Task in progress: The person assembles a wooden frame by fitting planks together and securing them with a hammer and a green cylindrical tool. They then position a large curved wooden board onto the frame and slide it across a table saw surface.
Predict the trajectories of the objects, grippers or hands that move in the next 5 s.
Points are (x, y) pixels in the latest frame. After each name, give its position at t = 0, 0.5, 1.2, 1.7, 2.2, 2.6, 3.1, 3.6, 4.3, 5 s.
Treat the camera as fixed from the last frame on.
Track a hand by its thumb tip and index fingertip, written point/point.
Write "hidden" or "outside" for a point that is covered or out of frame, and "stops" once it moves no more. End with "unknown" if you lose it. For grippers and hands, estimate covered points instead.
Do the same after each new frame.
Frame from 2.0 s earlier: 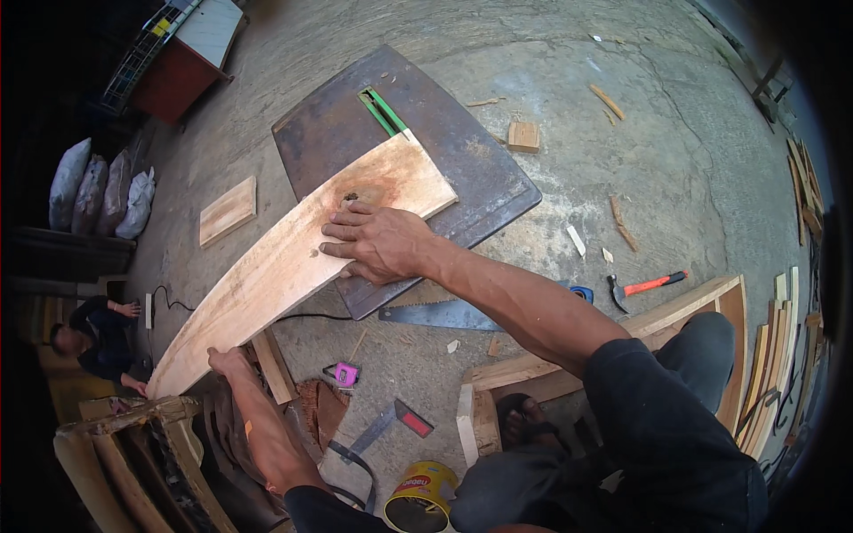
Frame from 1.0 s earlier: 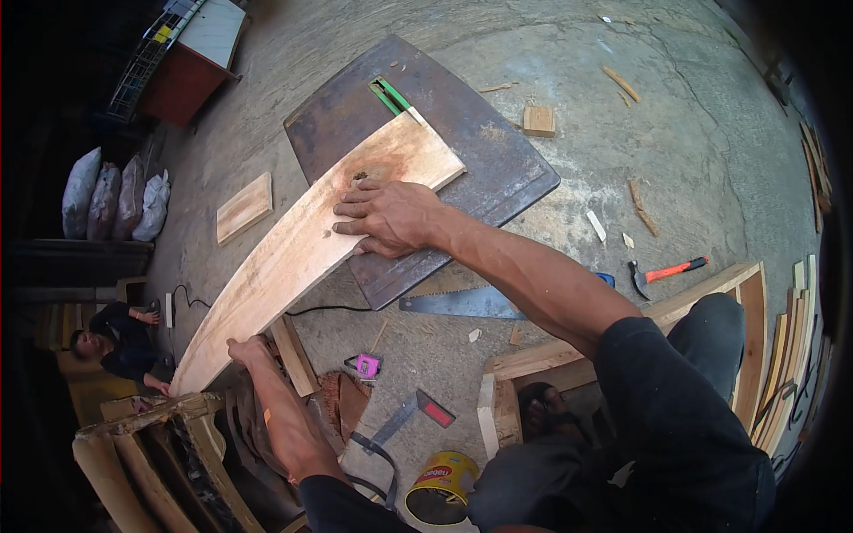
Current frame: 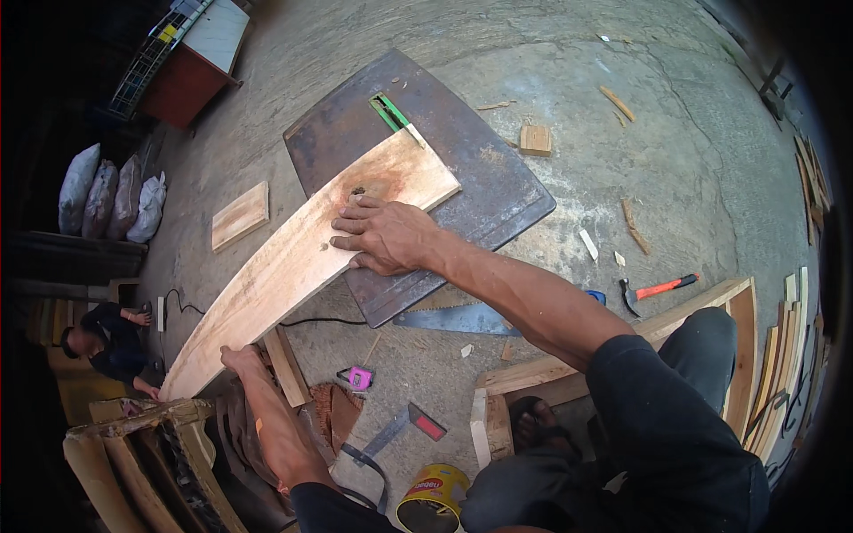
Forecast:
large curved wooden board: (301, 257) (335, 326) (340, 306) (362, 291) (366, 293) (363, 296) (357, 293) (345, 281) (356, 284) (348, 276)
table saw with metal top: (417, 171) (417, 171) (397, 167) (516, 178) stops
left hand: (218, 346)/(231, 339) (232, 372)/(236, 364) (237, 370)/(245, 360) (257, 356)/(264, 343) (242, 357)/(251, 345) (242, 361)/(249, 348) (239, 358)/(248, 347) (241, 356)/(248, 344) (240, 350)/(249, 337) (237, 346)/(246, 332)
right hand: (356, 264)/(336, 242) (410, 347)/(391, 317) (497, 149)/(502, 172) (596, 236)/(603, 205) (482, 326)/(469, 285) (480, 326)/(466, 286) (475, 319)/(459, 280) unknown

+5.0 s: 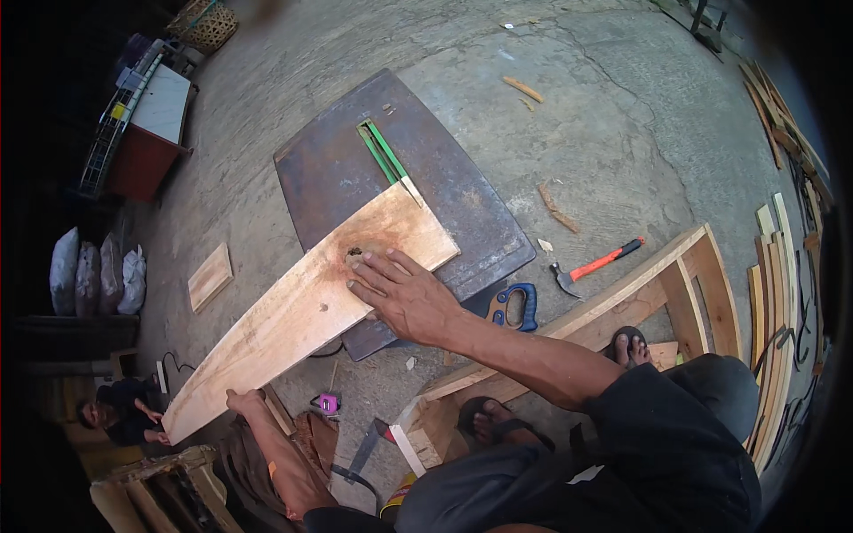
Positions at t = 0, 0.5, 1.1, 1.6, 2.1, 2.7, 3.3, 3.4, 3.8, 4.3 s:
large curved wooden board: (296, 312) (295, 315) (292, 313) (292, 306) (291, 301) (290, 296) (290, 292) (289, 292) (288, 287) (286, 285)
right hand: (374, 314)/(355, 282) (375, 323)/(355, 290) (373, 319)/(353, 284) (369, 311)/(352, 280) (367, 306)/(349, 273) (366, 300)/(348, 269) (363, 294)/(346, 263) (364, 291)/(346, 262) (361, 289)/(344, 259) (361, 285)/(344, 257)

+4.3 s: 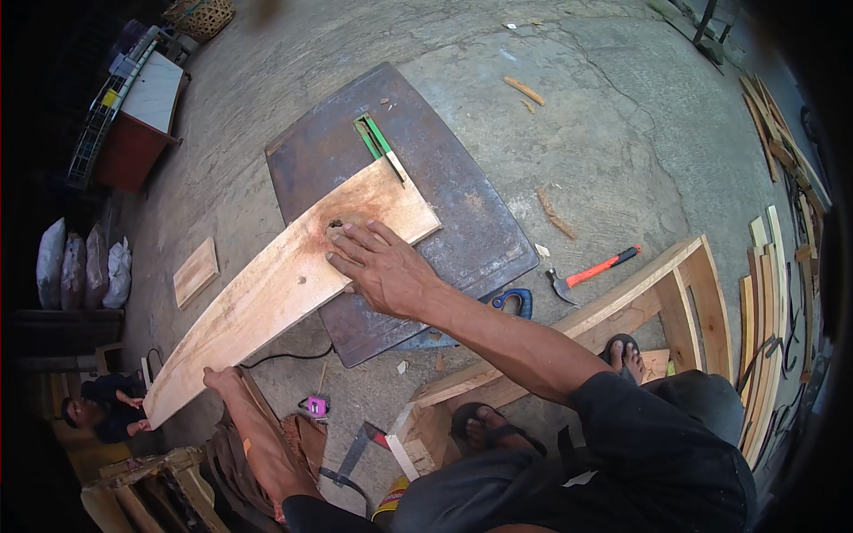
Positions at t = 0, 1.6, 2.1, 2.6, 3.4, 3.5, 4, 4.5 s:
large curved wooden board: (273, 282) (270, 278) (268, 276) (265, 272) (265, 267) (268, 266) (264, 264) (267, 276)

